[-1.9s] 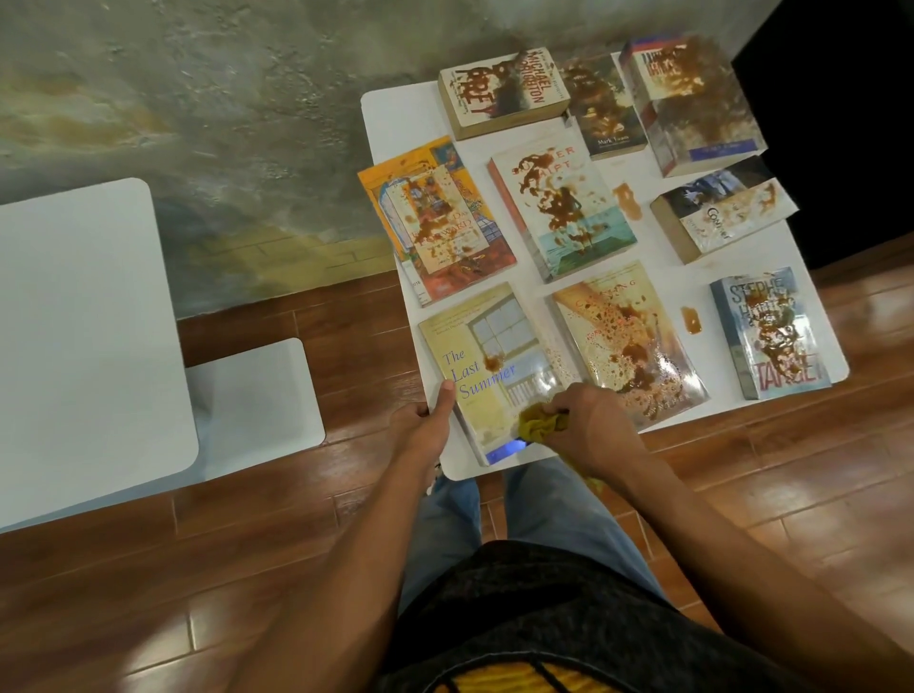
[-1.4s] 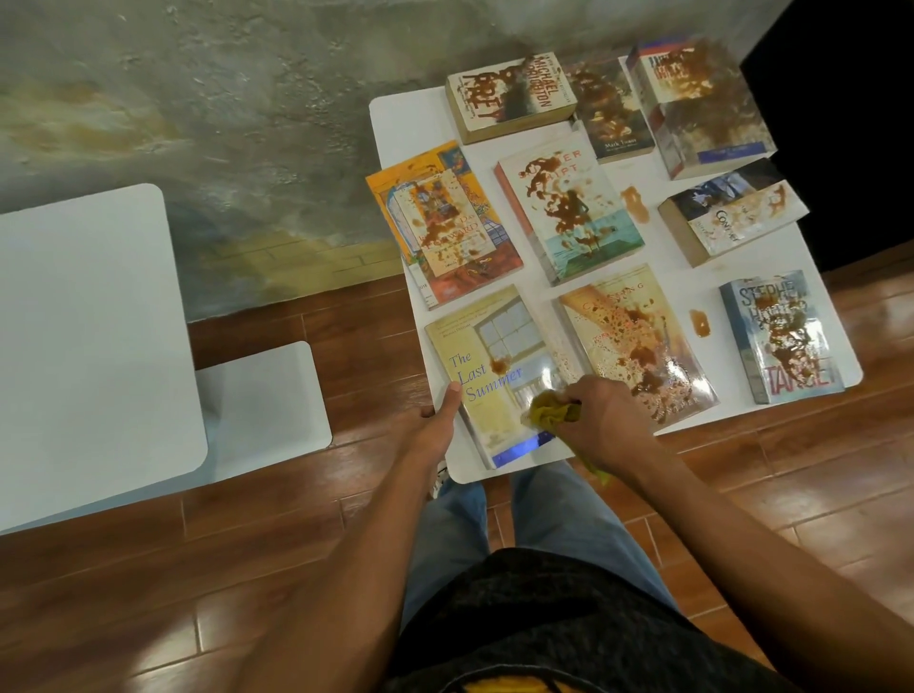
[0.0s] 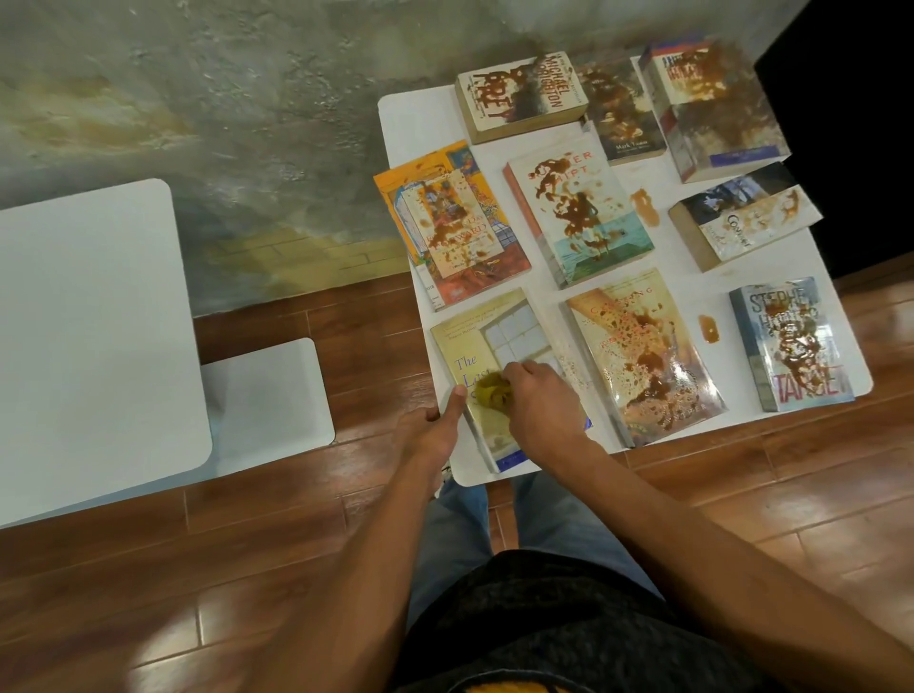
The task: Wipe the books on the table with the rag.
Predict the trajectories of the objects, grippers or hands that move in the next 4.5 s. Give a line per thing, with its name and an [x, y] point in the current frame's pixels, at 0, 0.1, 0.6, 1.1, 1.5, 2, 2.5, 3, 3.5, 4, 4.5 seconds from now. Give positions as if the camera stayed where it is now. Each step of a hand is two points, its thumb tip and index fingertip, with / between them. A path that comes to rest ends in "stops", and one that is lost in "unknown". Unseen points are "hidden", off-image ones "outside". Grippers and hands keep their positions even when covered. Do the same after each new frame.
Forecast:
olive-yellow rag: [493, 390] [498, 406] [511, 452] [536, 413] [525, 393] [495, 388] [478, 358] [461, 336] [496, 388] [545, 450] [560, 407]
left hand: [462, 382]/[461, 415] [461, 381]/[461, 414] [461, 384]/[457, 416] [444, 355]/[448, 357] [520, 365]/[514, 363] [497, 364]/[468, 348] [476, 344]/[460, 317] [453, 320]/[442, 295] [490, 372]/[481, 356] [541, 440]/[532, 422] [558, 380]/[541, 374]
right hand: [516, 397]/[508, 373] [520, 405]/[508, 385] [523, 453]/[513, 435] [525, 409]/[499, 375] [527, 380]/[502, 343] [539, 356]/[521, 382] [576, 374]/[559, 389] [566, 403]/[570, 393] [588, 398]/[572, 399] [598, 390]/[577, 397] [588, 376]/[555, 378]

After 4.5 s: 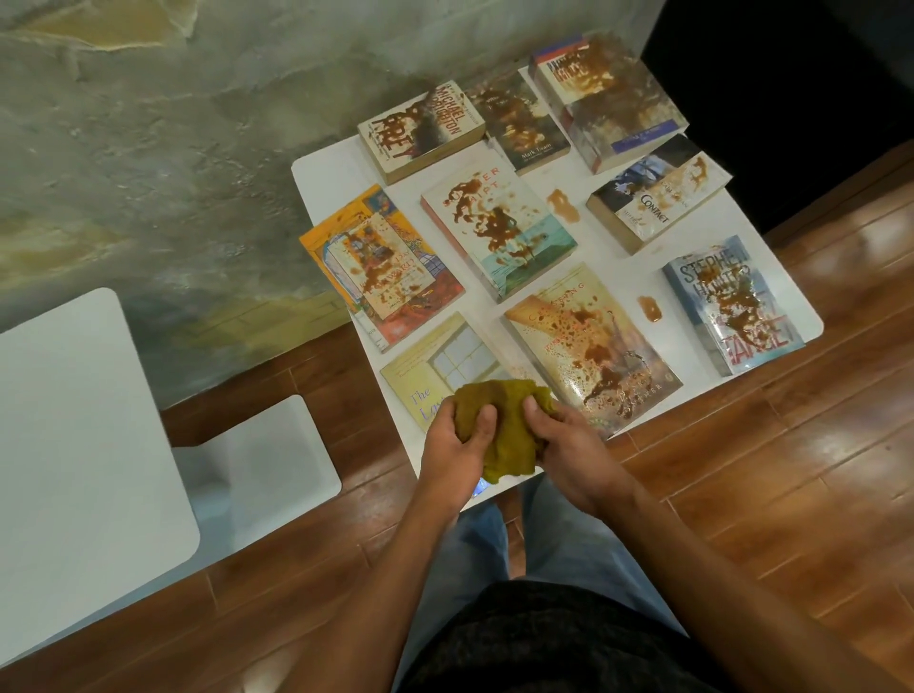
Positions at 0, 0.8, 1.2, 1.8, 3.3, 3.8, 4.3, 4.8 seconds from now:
olive-yellow rag: [506, 424] [541, 425] [557, 417] [554, 428] [505, 332] [480, 334] [514, 385] [539, 424]
yellow book "The Last Summer": [463, 397] [463, 397] [463, 397] [466, 404] [452, 413] stops
left hand: [495, 400]/[486, 394] [505, 399]/[499, 378] [419, 419]/[407, 422] [424, 415]/[453, 434] [427, 435]/[423, 443] stops
right hand: [521, 390]/[499, 395] [564, 376]/[514, 393] [577, 368]/[543, 385] [567, 384]/[541, 410] [500, 323]/[504, 304] [500, 335]/[490, 331] [537, 394]/[527, 393] [558, 430]/[551, 431]

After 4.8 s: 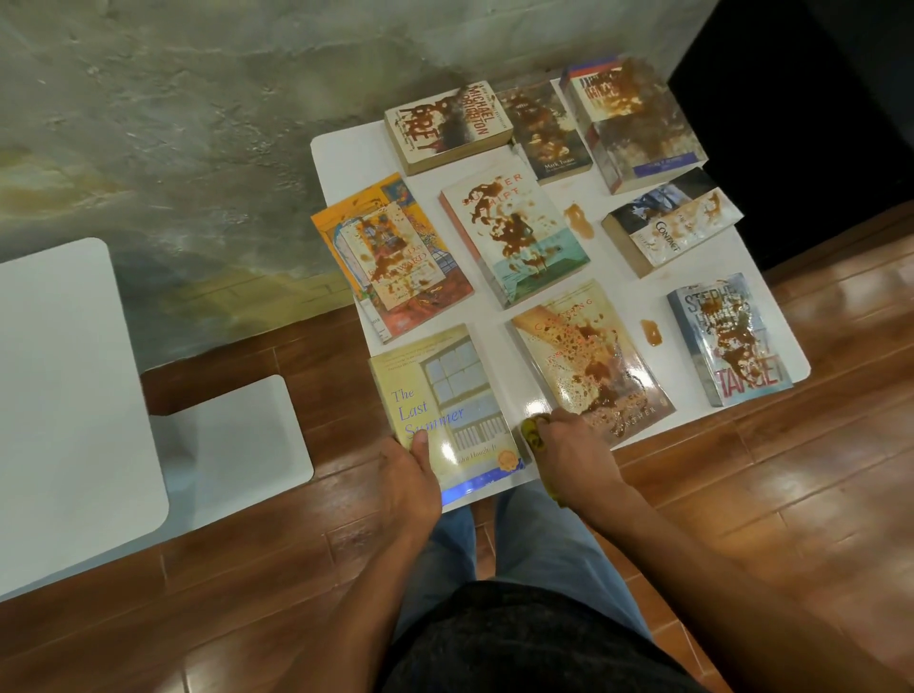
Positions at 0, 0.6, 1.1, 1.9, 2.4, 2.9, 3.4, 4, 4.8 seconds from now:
olive-yellow rag: [533, 433] [568, 461] [584, 454] [581, 443] [582, 440] [670, 404] [729, 396] [639, 419] [630, 422]
left hand: [416, 430]/[413, 443] [409, 423]/[413, 439] [413, 416]/[425, 425] [415, 418]/[416, 435] [414, 419]/[408, 433] [486, 401]/[468, 389] [613, 427]/[548, 367] [595, 423]/[545, 366] [596, 424]/[548, 370]
right hand: [551, 440]/[543, 441] [560, 437]/[557, 426] [578, 425]/[573, 424] [581, 414]/[570, 416] [584, 407]/[556, 411] [664, 385]/[646, 370] [718, 365]/[700, 364] [632, 430]/[620, 402] [622, 428]/[623, 407]

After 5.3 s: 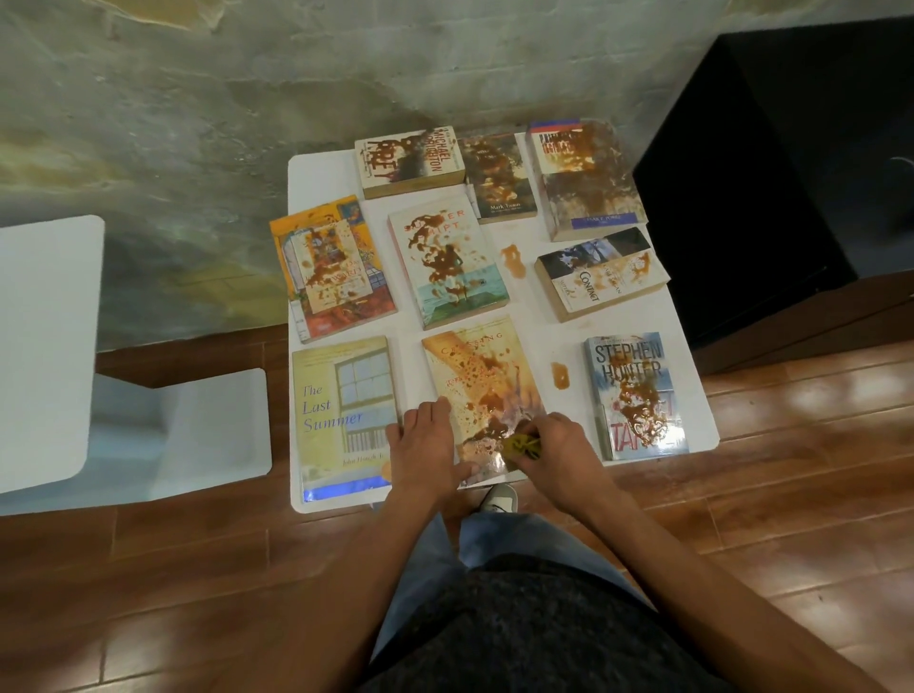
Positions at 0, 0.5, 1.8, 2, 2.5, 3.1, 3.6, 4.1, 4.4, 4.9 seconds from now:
olive-yellow rag: [520, 447] [520, 454] [531, 420] [524, 430] [526, 419] [533, 430] [493, 452] [480, 446] [477, 451] [512, 450]
right hand: [504, 451]/[518, 432] [508, 462]/[516, 436] [525, 421]/[533, 418] [518, 434]/[523, 427] [516, 426]/[529, 423] [520, 437]/[532, 432] [485, 462]/[493, 442] [480, 454]/[481, 438] [475, 457]/[478, 446] [503, 462]/[516, 450]

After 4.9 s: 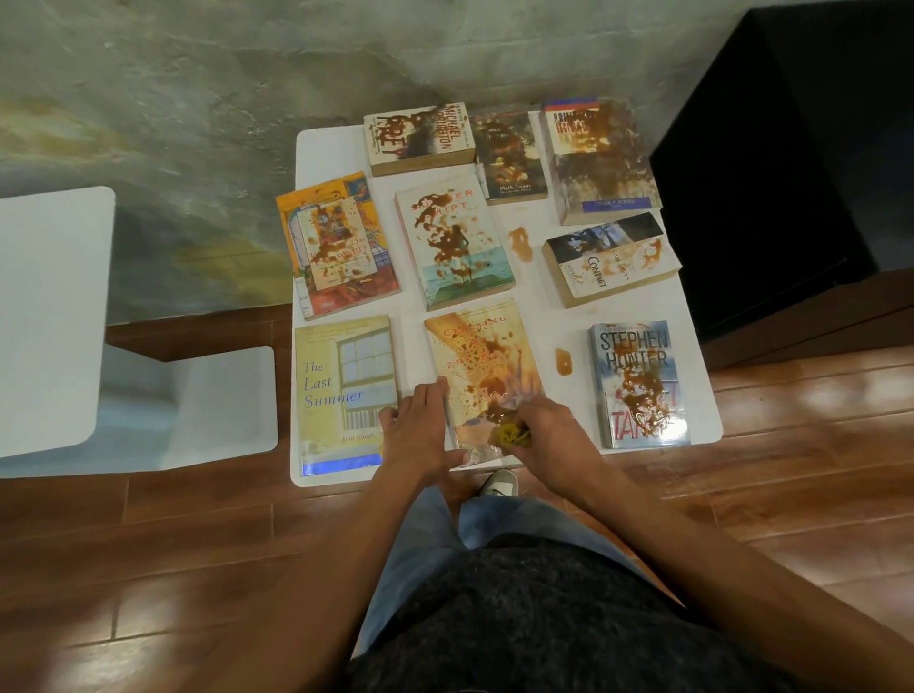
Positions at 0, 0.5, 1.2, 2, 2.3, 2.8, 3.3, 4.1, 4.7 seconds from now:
olive-yellow rag: [510, 434] [513, 439] [515, 413] [513, 408] [518, 402] [510, 418] [477, 420] [468, 418] [470, 427]
right hand: [501, 445]/[514, 434] [505, 448]/[510, 421] [510, 426]/[517, 402] [499, 417]/[512, 414] [504, 412]/[519, 408] [503, 432]/[511, 419] [477, 427]/[482, 417] [471, 418]/[471, 408] [473, 429]/[474, 422]

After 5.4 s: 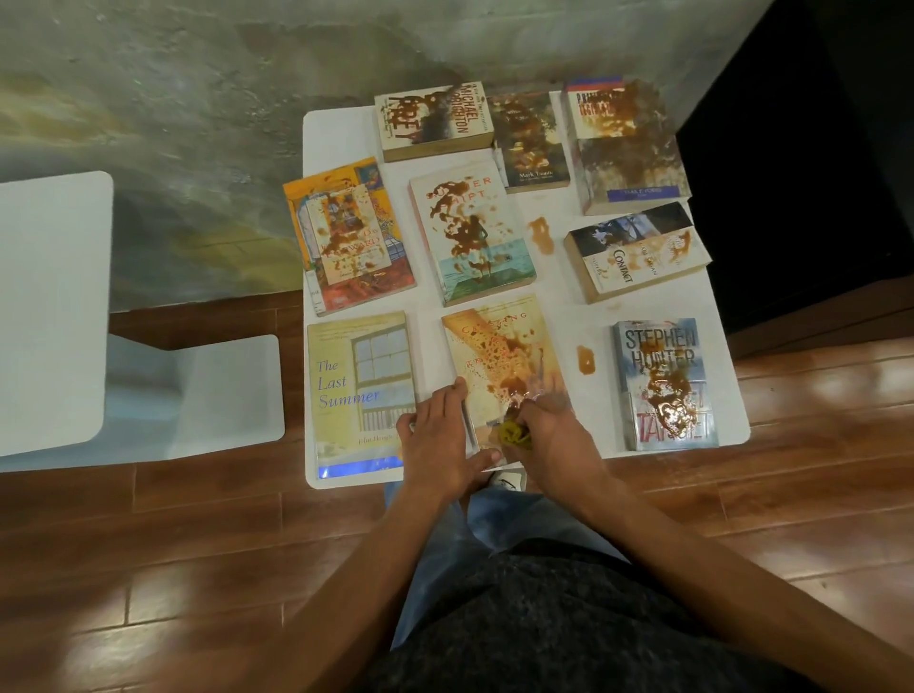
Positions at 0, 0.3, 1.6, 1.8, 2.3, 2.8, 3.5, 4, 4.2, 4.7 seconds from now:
olive-yellow rag: [513, 432] [515, 422] [539, 405] [529, 433] [503, 428] [485, 409] [500, 428] [503, 426] [499, 447] [527, 443]
left hand: [499, 445]/[458, 375] [501, 443]/[459, 375] [500, 441]/[459, 372] [498, 443]/[457, 374] [501, 441]/[458, 372] [499, 445]/[451, 375] [500, 447]/[452, 370] [492, 462]/[456, 371] [491, 467]/[457, 370] [504, 452]/[456, 371]
right hand: [509, 440]/[516, 420] [516, 426]/[517, 397] [549, 424]/[541, 374] [550, 451]/[528, 404] [507, 445]/[501, 405] [493, 432]/[490, 397] [497, 439]/[498, 412] [499, 438]/[499, 411] [499, 454]/[494, 425] [523, 450]/[517, 424]

